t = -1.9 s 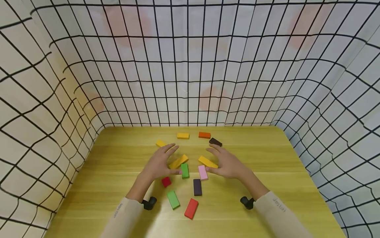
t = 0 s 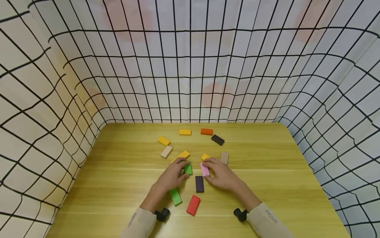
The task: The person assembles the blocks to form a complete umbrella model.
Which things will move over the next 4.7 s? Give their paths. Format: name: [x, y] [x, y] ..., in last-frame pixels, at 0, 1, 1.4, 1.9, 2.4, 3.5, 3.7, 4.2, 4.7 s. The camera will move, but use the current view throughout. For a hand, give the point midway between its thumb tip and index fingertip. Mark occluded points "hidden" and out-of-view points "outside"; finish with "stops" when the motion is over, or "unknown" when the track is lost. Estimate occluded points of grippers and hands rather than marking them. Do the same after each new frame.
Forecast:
green block: [188, 169] [196, 164] stops
pink block: [205, 169] [205, 170] [205, 169] [206, 169] [203, 175] [198, 175] stops
left hand: [193, 168] [198, 163] [198, 163] [198, 161] [198, 161] [198, 160] [199, 160] [199, 161] [200, 164]

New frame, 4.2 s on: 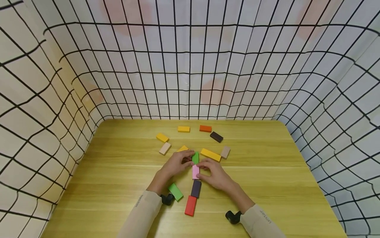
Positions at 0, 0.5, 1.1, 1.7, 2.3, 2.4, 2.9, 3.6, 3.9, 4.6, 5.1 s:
left hand: [197, 157] [199, 161] [199, 162] [199, 162] [199, 161] [199, 161] [199, 161] [199, 161] [199, 161] [200, 171] [201, 172]
right hand: [199, 171] [199, 170] [200, 172] [200, 187] [199, 190] [199, 190] [198, 190] [199, 188] [198, 187] [198, 185] [204, 172]

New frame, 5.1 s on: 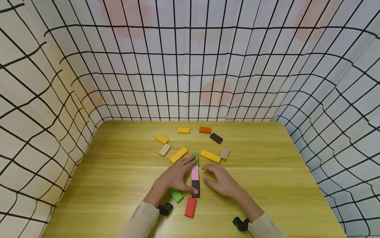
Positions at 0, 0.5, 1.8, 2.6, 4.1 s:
long yellow block: [210, 156] [209, 156] [204, 150] stops
right hand: [204, 173] [208, 157] [203, 150] [203, 151] [199, 168]

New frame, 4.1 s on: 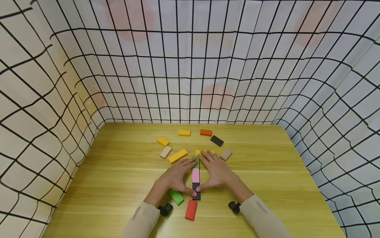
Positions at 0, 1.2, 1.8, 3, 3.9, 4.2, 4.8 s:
long yellow block: [178, 156] hidden [180, 155] [188, 153] stops

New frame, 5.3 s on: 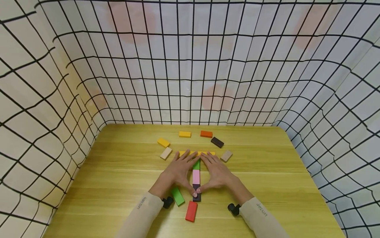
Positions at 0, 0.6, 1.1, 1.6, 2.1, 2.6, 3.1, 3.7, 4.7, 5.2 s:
tan wooden block: [227, 156] [227, 156] [227, 156] [226, 156] [223, 153] [220, 149] [219, 151] stops
right hand: [201, 171] [201, 171] [205, 161] [226, 154] [223, 151] [221, 147] [221, 150] stops

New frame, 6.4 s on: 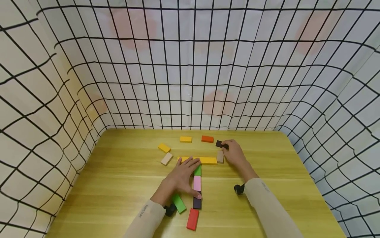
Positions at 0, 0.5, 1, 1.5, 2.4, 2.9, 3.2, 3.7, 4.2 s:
black block: [221, 144] [221, 143] [218, 143] [214, 144] stops
right hand: [224, 146] [225, 143] [223, 144] [218, 145] [215, 151] [216, 151] [217, 151] [221, 153] [221, 152]

